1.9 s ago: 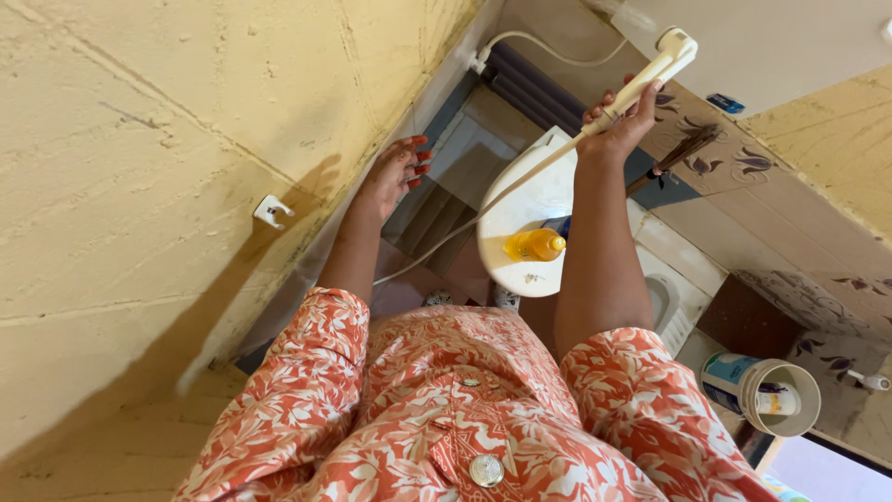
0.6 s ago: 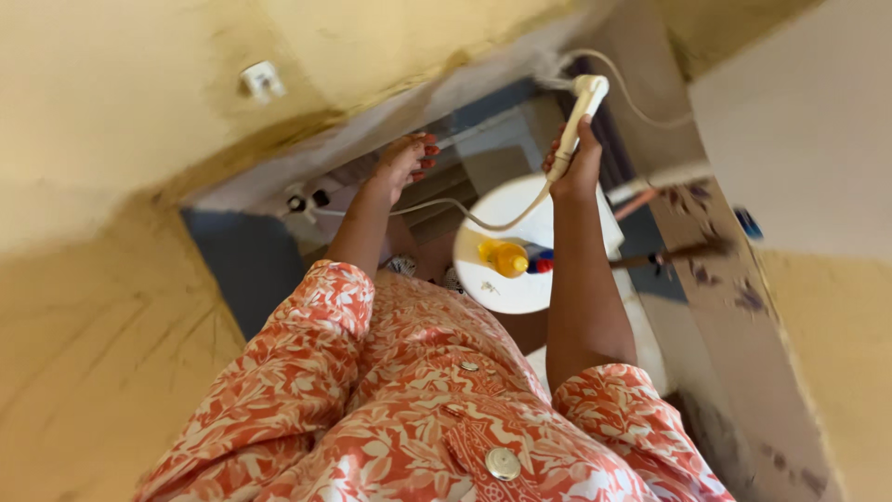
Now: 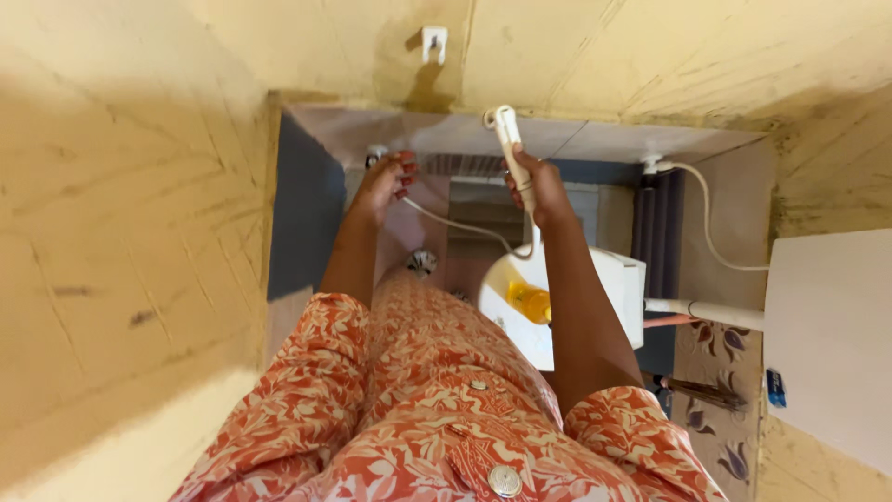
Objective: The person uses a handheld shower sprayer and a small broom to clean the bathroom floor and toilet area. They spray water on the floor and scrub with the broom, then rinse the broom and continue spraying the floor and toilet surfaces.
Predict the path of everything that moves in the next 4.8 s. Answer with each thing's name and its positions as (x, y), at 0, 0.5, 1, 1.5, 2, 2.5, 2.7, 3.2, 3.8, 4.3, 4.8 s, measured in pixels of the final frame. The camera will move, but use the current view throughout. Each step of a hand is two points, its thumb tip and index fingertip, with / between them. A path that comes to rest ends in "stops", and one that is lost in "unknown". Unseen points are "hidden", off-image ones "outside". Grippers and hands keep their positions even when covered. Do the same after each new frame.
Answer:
white handheld sprayer with hose: (514, 156) (495, 179) (465, 184) (407, 180) (413, 162) (413, 152) (419, 150) (423, 193) (393, 236) (396, 217) (449, 256)
left hand: (400, 166)/(410, 159) (376, 205)/(386, 195) (348, 214)/(359, 207) (298, 221)/(307, 216) (300, 229)/(310, 222) (307, 224)/(318, 216) (309, 224)/(319, 217) (317, 203)/(329, 200) (328, 200)/(342, 201) (331, 198)/(343, 196) (388, 217)/(399, 219)
right hand: (518, 146)/(506, 168) (498, 176)/(490, 190) (468, 181)/(462, 194) (410, 179)/(407, 195) (414, 160)/(415, 180) (410, 144)/(415, 168) (416, 145)/(417, 169) (423, 190)/(422, 208) (392, 232)/(394, 248) (396, 217)/(395, 236) (445, 253)/(448, 275)

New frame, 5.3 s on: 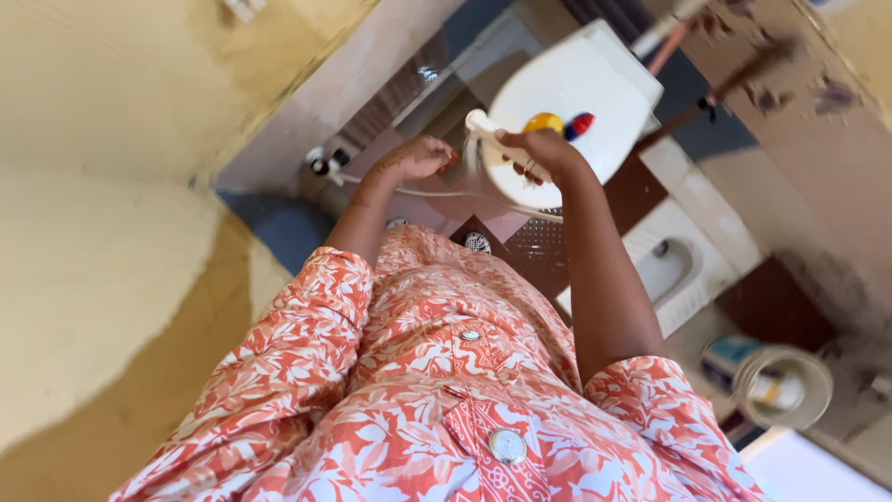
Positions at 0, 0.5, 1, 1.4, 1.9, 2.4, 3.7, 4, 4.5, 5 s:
white handheld sprayer with hose: (505, 144) (543, 258) (399, 339) (364, 298) (349, 294) (358, 288) (375, 414) (378, 416) (391, 412) (396, 379)
left hand: (449, 160)/(451, 164) (482, 182)/(487, 184) (497, 306)/(501, 306) (431, 301)/(435, 300) (420, 294)/(424, 294) (427, 314)/(428, 317) (482, 301)/(485, 302) (488, 304)/(492, 302) (486, 304)/(491, 304) (536, 280)/(541, 284)
right hand: (500, 138)/(510, 159) (558, 252)/(538, 251) (406, 335)/(401, 334) (373, 293)/(369, 302) (361, 289)/(346, 288) (361, 281)/(359, 286) (377, 425)/(381, 403) (382, 429)/(382, 406) (396, 430)/(399, 403) (411, 390)/(402, 369)

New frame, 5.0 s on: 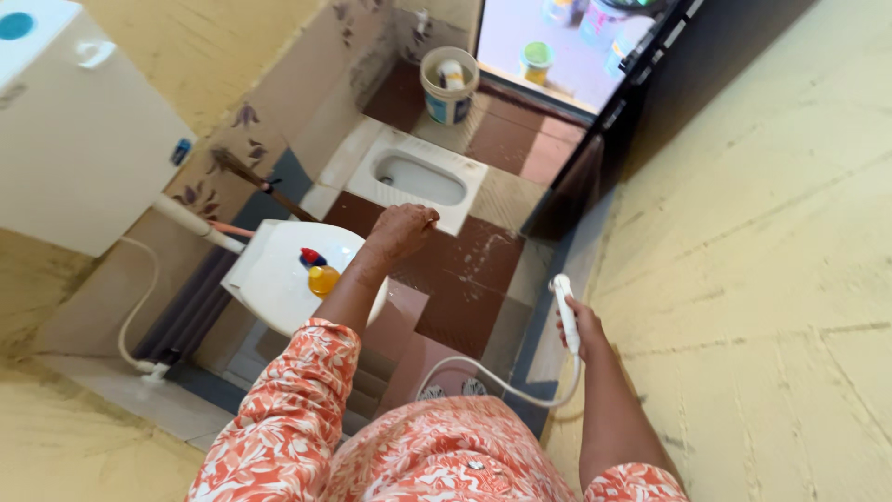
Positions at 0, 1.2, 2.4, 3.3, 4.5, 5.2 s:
white handheld sprayer with hose: (567, 312) (540, 306) (519, 348) (498, 274) (545, 187) (538, 179)
left hand: (431, 225)/(433, 223) (428, 234)/(428, 233) (414, 272)/(413, 275) (472, 268)/(472, 271) (397, 202)/(396, 204) (394, 175)/(396, 175)
right hand: (568, 295)/(557, 312) (539, 299)/(541, 315) (509, 353)/(519, 345) (496, 274)/(494, 281) (546, 177)/(537, 189) (540, 174)/(534, 184)

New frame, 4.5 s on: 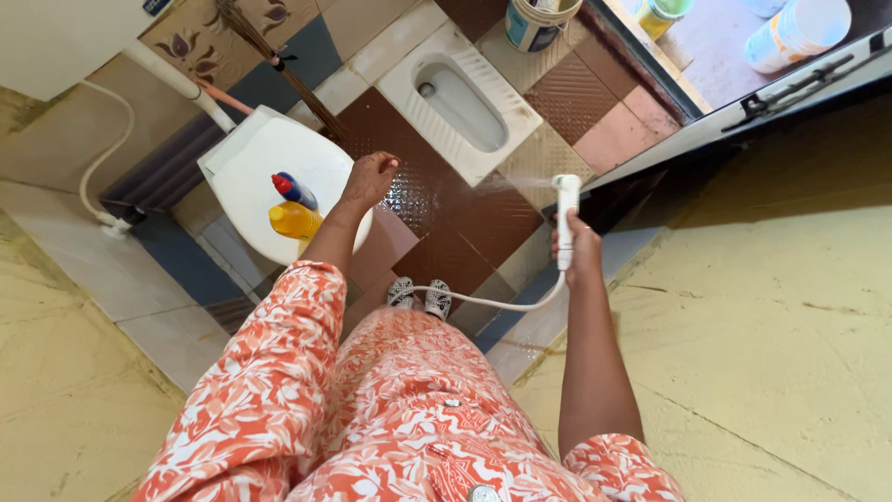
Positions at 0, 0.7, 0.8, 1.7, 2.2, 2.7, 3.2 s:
white handheld sprayer with hose: (566, 219) (562, 207) (552, 217) (562, 245) (513, 232) (459, 135) (499, 189)
left hand: (395, 163)/(394, 162) (395, 138)/(399, 137) (399, 142)/(401, 140) (423, 147)/(422, 148) (410, 155)/(411, 153) (352, 161)/(352, 160) (363, 165)/(363, 160)
right hand: (571, 209)/(556, 216) (566, 203)/(555, 209) (556, 207)/(546, 211) (565, 235)/(555, 241) (514, 227)/(509, 236) (462, 140)/(450, 144) (504, 189)/(495, 193)

